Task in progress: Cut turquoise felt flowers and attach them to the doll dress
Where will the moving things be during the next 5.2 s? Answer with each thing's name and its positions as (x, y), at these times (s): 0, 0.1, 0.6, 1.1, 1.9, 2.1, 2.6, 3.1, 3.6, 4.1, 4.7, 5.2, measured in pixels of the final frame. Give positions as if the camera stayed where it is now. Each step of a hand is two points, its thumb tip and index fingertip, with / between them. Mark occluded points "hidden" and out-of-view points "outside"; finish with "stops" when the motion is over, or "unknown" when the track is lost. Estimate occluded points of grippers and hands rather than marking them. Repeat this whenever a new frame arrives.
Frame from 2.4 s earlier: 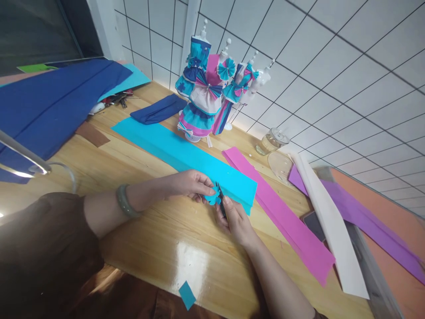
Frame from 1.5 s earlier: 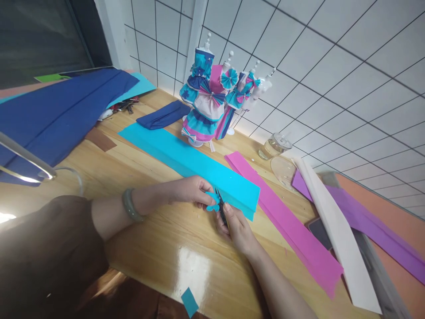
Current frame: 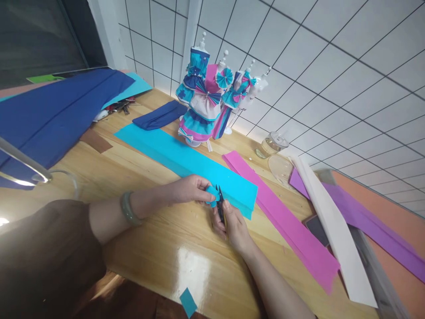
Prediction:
left hand: (218, 199)/(212, 200) (217, 199)/(211, 200) (217, 198)/(213, 198) (218, 196)/(214, 197) (219, 194)/(214, 198) (220, 196)/(214, 199) (218, 195)/(212, 199) (218, 196)/(213, 199) (220, 192)/(214, 194) (218, 197)/(213, 200) (217, 196)/(203, 197) (218, 196)/(211, 200)

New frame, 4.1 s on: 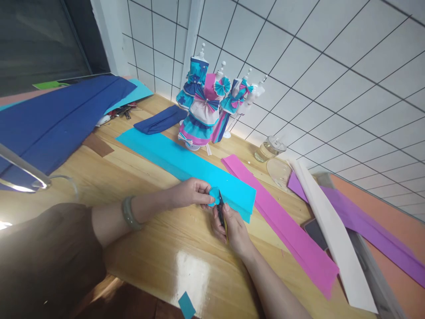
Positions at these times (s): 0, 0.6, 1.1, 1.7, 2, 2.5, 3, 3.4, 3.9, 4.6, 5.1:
left hand: (217, 201)/(212, 203) (215, 200)/(202, 200) (216, 200)/(210, 204) (216, 199)/(208, 203) (216, 199)/(211, 202) (217, 199)/(214, 199) (218, 198)/(212, 199) (218, 200)/(213, 202) stops

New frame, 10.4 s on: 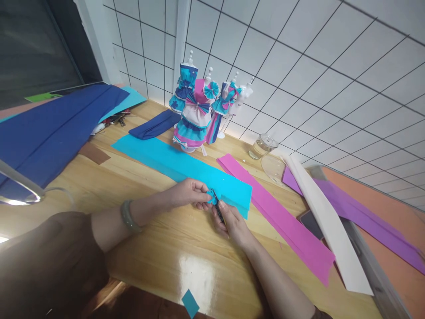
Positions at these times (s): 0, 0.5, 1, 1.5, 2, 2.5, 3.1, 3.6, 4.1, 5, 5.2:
black and gold thread snips: (219, 210) (218, 212) (219, 209) (218, 211) (219, 209) (220, 208) (219, 207) (218, 206) (219, 204) (219, 198) (220, 200)
right hand: (220, 202)/(215, 219) (218, 203)/(215, 221) (221, 202)/(214, 219) (220, 202)/(214, 219) (222, 200)/(212, 217) (222, 200)/(212, 213) (222, 198)/(212, 213) (221, 199)/(213, 213) (221, 196)/(214, 214) (225, 191)/(219, 217) (226, 190)/(218, 215)

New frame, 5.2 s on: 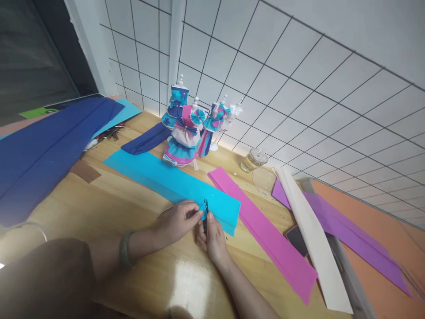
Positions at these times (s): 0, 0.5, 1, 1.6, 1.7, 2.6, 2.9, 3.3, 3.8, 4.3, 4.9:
right hand: (212, 211)/(204, 236) (217, 212)/(206, 236) (217, 211)/(205, 228) (213, 213)/(205, 234) (213, 212)/(205, 235) (215, 212)/(206, 237) (215, 212)/(207, 237) (215, 213)/(207, 238) (216, 213)/(208, 239) (216, 215)/(209, 241) (218, 214)/(210, 242)

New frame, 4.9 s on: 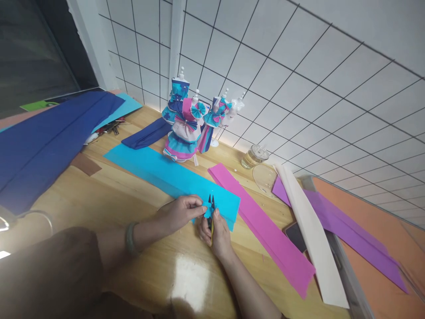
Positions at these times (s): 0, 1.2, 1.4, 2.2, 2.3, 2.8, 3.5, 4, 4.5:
black and gold thread snips: (212, 215) (215, 215) (217, 214) (217, 211) (220, 208) (220, 207) (223, 207) (222, 207) (209, 219)
small turquoise felt flower: (208, 211) (207, 212) (206, 212) (205, 220) (206, 216) (206, 211) (208, 210) (205, 207) (205, 202)
left hand: (206, 207)/(201, 216) (206, 208)/(199, 213) (206, 207)/(198, 211) (208, 215)/(202, 220) (209, 210)/(206, 216) (208, 212)/(203, 218) (208, 206)/(208, 207) (207, 208)/(204, 210) (207, 203)/(203, 205)
right hand: (217, 209)/(209, 236) (219, 209)/(213, 234) (223, 208)/(213, 228) (209, 215)/(209, 219) (211, 212)/(211, 217) (213, 209)/(214, 219) (214, 208)/(216, 214) (214, 207)/(211, 213) (215, 211)/(202, 221)

